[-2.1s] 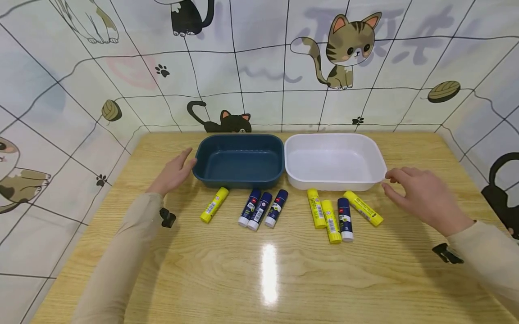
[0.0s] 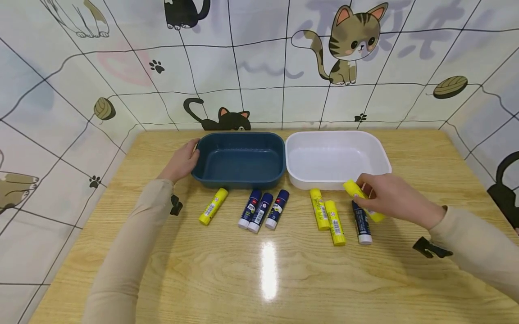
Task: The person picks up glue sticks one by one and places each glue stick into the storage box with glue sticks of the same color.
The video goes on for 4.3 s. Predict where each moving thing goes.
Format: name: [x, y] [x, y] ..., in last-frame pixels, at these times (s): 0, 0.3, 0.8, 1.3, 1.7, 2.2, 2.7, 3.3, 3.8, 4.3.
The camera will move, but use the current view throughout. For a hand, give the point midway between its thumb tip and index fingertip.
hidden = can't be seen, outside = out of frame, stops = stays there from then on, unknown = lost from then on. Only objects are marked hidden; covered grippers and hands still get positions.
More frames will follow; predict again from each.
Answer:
yellow glue stick: [364, 201] [353, 193] [341, 180] [329, 171] [318, 163] [308, 156] [302, 161] [293, 164] stops
right hand: [359, 197] [351, 190] [340, 177] [328, 166] [319, 159] [310, 153] [303, 156] [296, 159] [299, 160] [301, 168]

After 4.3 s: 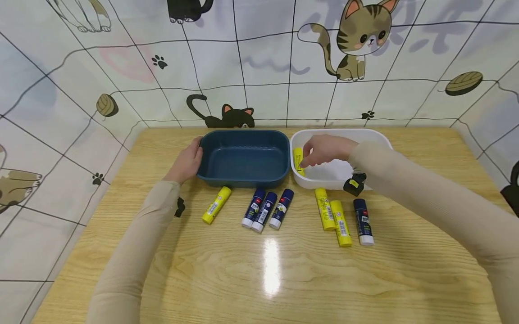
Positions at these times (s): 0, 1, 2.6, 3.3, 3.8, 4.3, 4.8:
dark blue glue stick: [363, 222] [363, 222] [357, 226] [329, 212] [302, 198] [283, 182] [262, 167]
right hand: [307, 167] [335, 196] [359, 224] [334, 211] [305, 199] [286, 181] [265, 163]

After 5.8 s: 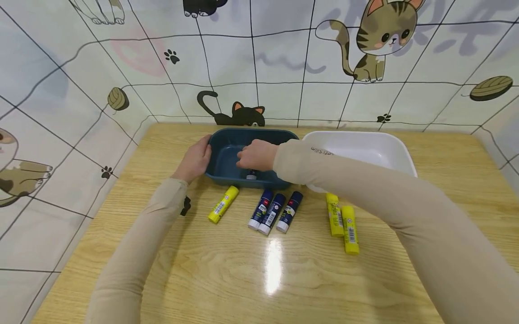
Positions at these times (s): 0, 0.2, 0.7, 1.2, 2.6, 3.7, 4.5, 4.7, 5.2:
right hand: [252, 165] [254, 169] [251, 171] [248, 178] [320, 208] [355, 225] [352, 226] [352, 223] [356, 214]

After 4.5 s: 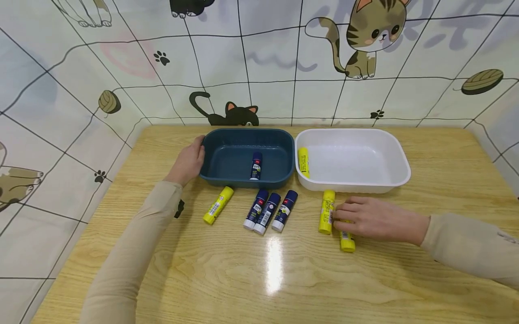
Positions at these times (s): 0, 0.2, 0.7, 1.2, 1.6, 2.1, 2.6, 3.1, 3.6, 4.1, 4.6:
yellow glue stick: [346, 229] [347, 228] [347, 220] [348, 197] [350, 177] [341, 160] [328, 156] [322, 166] [316, 168] stops
right hand: [346, 224] [345, 221] [348, 212] [353, 192] [358, 173] [350, 158] [333, 154] [325, 165] [319, 170] [318, 164] [325, 164]

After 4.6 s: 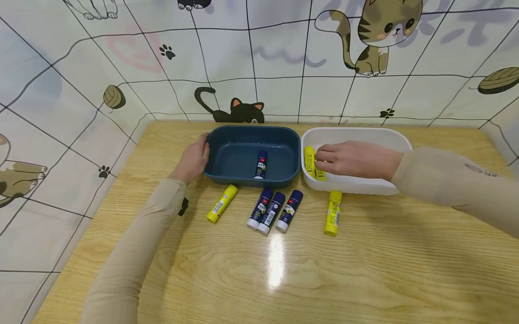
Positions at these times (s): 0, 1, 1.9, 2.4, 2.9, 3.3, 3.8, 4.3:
yellow glue stick: [333, 213] [333, 213] [331, 214] [332, 214] [335, 212] [339, 206] [350, 185] [355, 162]
right hand: [333, 163] [339, 192] [332, 217] [333, 220] [337, 217] [343, 209] [357, 190] [361, 166]

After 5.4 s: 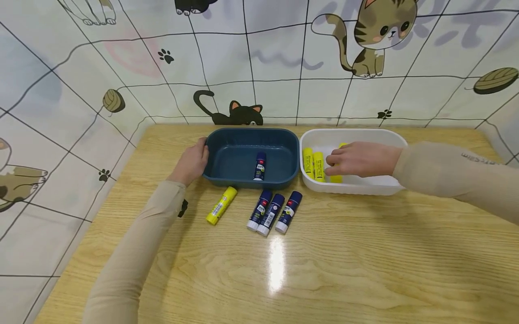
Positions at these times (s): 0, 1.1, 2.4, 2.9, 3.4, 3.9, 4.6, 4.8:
yellow glue stick: [339, 164] [330, 166] stops
right hand: [344, 170] [336, 176] [335, 175] [333, 187] [328, 198] [315, 210] [292, 214] [290, 214]

